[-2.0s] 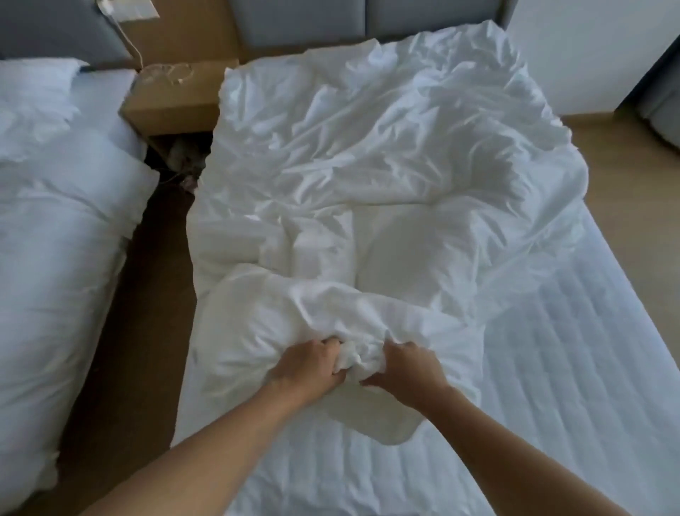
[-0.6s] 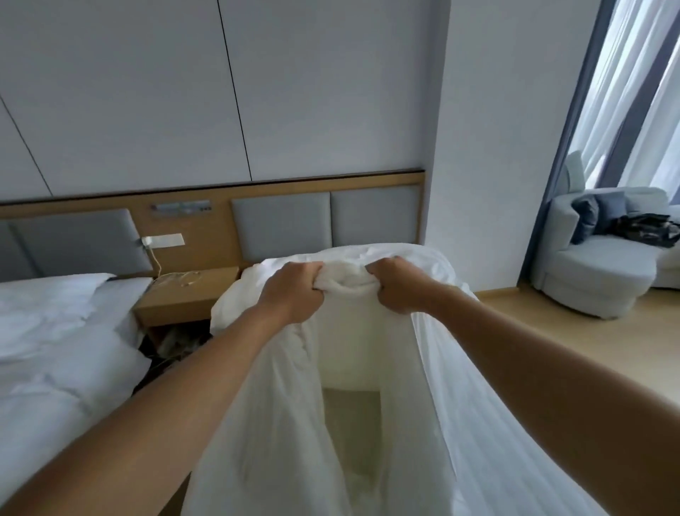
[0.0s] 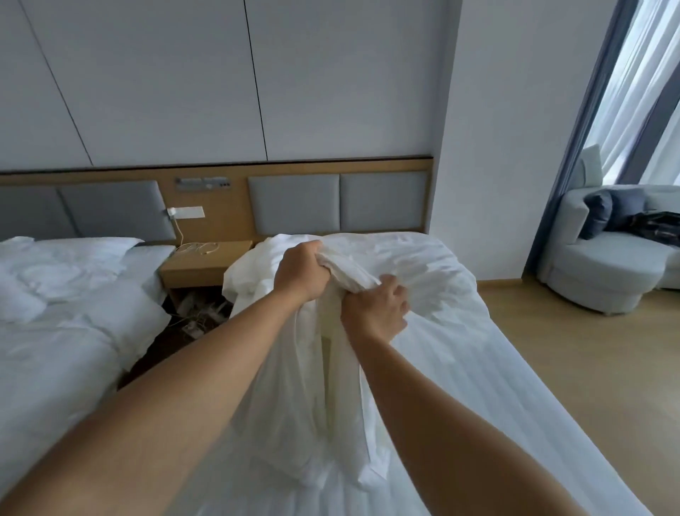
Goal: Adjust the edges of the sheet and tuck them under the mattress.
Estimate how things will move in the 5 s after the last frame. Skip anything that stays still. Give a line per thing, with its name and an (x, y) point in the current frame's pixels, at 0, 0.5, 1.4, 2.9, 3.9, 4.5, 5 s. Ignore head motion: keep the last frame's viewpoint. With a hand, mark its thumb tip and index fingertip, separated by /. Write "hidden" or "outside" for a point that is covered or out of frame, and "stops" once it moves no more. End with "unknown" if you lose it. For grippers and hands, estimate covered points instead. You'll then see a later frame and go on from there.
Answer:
white duvet in cover: (335, 325) (347, 362) (345, 379) (400, 361) (389, 327) (498, 360) (553, 424)
left hand: (318, 265)/(321, 269) (391, 351)/(374, 280) (399, 297)/(382, 300) (467, 270)/(442, 268) (400, 326)/(418, 321) (613, 451)/(565, 409) (656, 515)/(630, 500)
right hand: (359, 298)/(378, 283) (409, 305)/(400, 304) (404, 373)/(450, 336) (410, 401)/(428, 391) (572, 375)/(572, 364) (620, 444)/(622, 436) (658, 496)/(669, 501)

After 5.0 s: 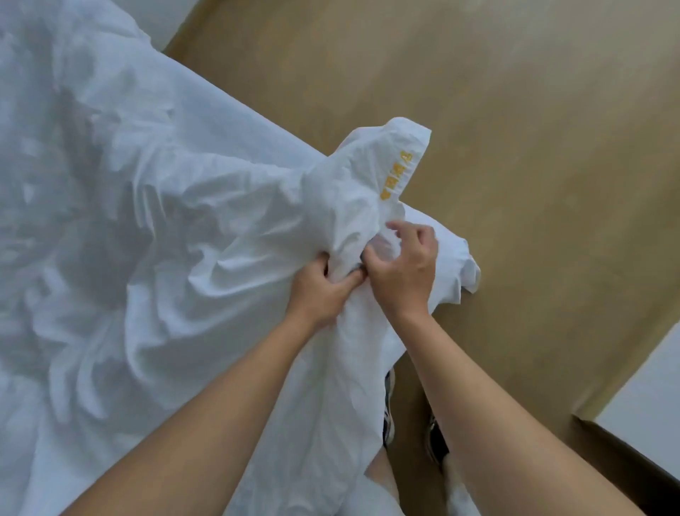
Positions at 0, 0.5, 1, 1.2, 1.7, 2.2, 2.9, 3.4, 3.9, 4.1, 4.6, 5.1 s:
white duvet in cover: (181, 287) (200, 275) (243, 299) (248, 278) (288, 281) (286, 238) (303, 246) (333, 291) (342, 276) (320, 278) (295, 288) (215, 317)
left hand: (365, 271)/(346, 264) (316, 211)/(306, 231) (332, 215)/(309, 202) (310, 173)/(280, 177) (391, 194)/(381, 135) (423, 202)/(414, 164) (460, 274)/(479, 280) (451, 200)/(428, 164) (445, 192)/(451, 163) (399, 213)/(386, 200) (403, 249)/(384, 181) (336, 314)/(299, 264)
right hand: (363, 241)/(382, 228) (306, 239)/(354, 206) (378, 203)/(384, 201) (424, 198)/(414, 202) (449, 192)/(446, 207) (473, 230)/(474, 228) (486, 266)/(477, 266) (485, 279)/(472, 284) (450, 210)/(450, 210) (470, 224)/(470, 225) (462, 242)/(466, 249) (457, 267)/(503, 262)

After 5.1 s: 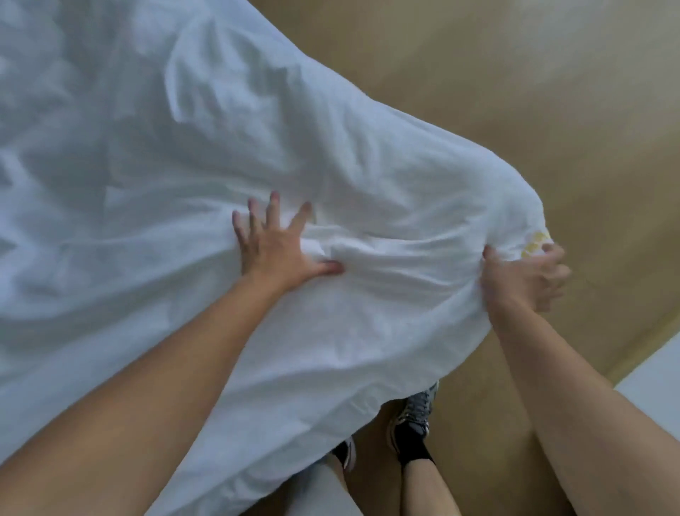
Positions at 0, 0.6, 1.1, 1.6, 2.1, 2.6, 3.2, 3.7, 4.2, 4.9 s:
white duvet in cover: (207, 245) (175, 238) (283, 178) (249, 136) (248, 171) (253, 164) (165, 270) (69, 378) (57, 396) outside
left hand: (346, 269)/(312, 208) (305, 235)/(308, 238) (341, 90)/(340, 80) (377, 118)/(339, 95) (405, 161)/(394, 115) (391, 112)/(381, 88) (218, 313)/(200, 278) (72, 471)/(71, 405) outside outside
right hand: (486, 243)/(533, 248) (323, 182)/(356, 169) (419, 113)/(447, 138) (444, 138)/(464, 165) (417, 156)/(442, 155) (439, 146)/(464, 147) (229, 318)/(256, 266) (102, 493)/(132, 417) (150, 458)/(172, 393) outside

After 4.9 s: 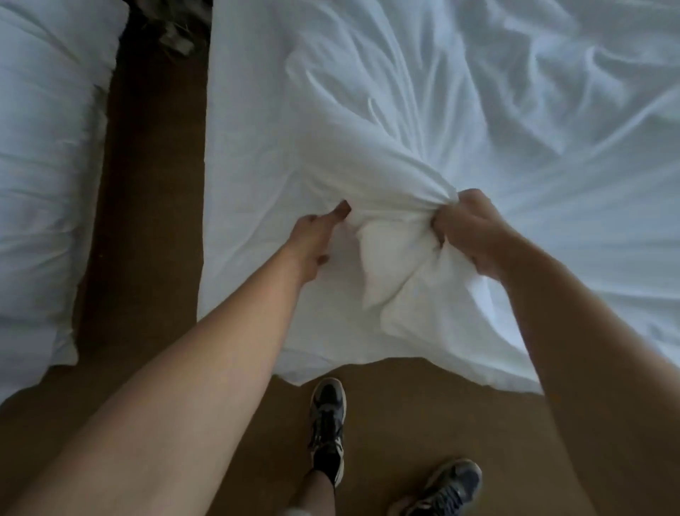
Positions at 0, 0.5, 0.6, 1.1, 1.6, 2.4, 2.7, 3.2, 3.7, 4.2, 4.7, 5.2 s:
white duvet in cover: (446, 170) (420, 159) (402, 166) (375, 173) (310, 165) (315, 188) (333, 184) (340, 217) (347, 263) (318, 239) (286, 171) (327, 126)
left hand: (350, 204)/(345, 218) (274, 200)/(257, 195) (252, 223)/(242, 230) (270, 215)/(289, 214) (130, 294)/(119, 292) (148, 272)/(138, 249) (200, 320)/(195, 311) (213, 368)/(212, 334) (175, 393)/(190, 366) (170, 298)/(158, 295) (135, 183)/(172, 205) (180, 135)/(194, 160)
right hand: (441, 235)/(437, 235) (418, 231)/(426, 211) (390, 251)/(414, 214) (279, 217)/(307, 191) (242, 263)/(282, 220) (240, 304)/(269, 321) (241, 342)/(264, 303) (257, 340)/(283, 325) (209, 361)/(221, 357) (221, 396)/(242, 381) (231, 275)/(239, 278) (235, 192)/(283, 178)

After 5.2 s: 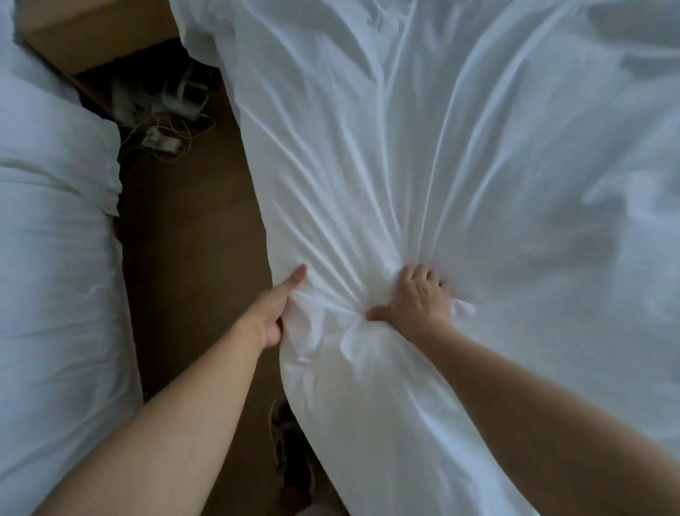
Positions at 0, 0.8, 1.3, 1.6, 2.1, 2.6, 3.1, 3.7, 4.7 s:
white duvet in cover: (473, 223) (436, 221) (506, 250) (496, 258) (532, 267) (531, 257) (472, 192) (392, 76) (309, 23)
left hand: (318, 274)/(316, 289) (415, 268)/(417, 248) (464, 259)/(459, 257) (496, 333)/(507, 285) (545, 387)/(577, 367) (550, 368)/(564, 320) (401, 241)/(401, 200) (295, 81)/(297, 74) (233, 45)/(236, 58)
right hand: (370, 310)/(410, 279) (465, 332)/(528, 368) (509, 339)/(497, 363) (490, 401)/(484, 402) (621, 448)/(602, 478) (626, 500)/outside (458, 285)/(502, 306) (322, 194)/(366, 201) (284, 89)/(305, 84)

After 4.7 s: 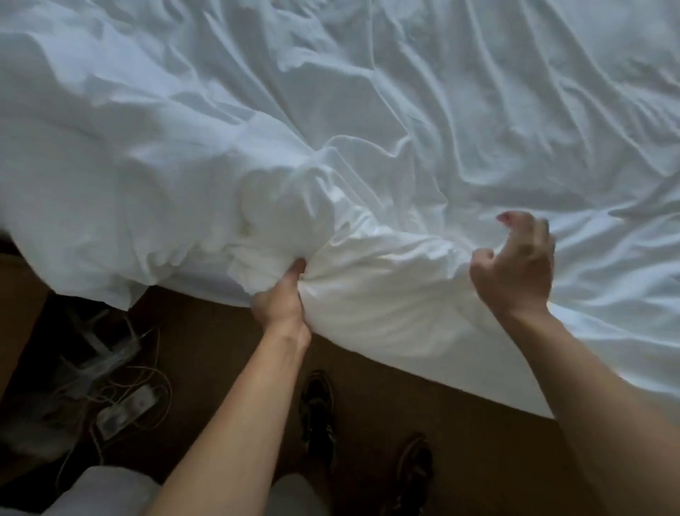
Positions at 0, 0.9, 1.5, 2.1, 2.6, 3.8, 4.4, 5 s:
white duvet in cover: (393, 165) (192, 153) (127, 88) (47, 86) outside (95, 110) (277, 154) (509, 188)
left hand: (313, 260)/(301, 267) (138, 292)/(129, 289) outside outside outside (37, 189)/(37, 150) (295, 242)/(292, 187) (519, 325)/(528, 264)
right hand: (485, 248)/(494, 224) (75, 200)/(98, 150) (90, 216)/(137, 198) outside/(4, 123) outside (61, 166)/(101, 138) (369, 226)/(420, 221) (544, 291)/(602, 310)

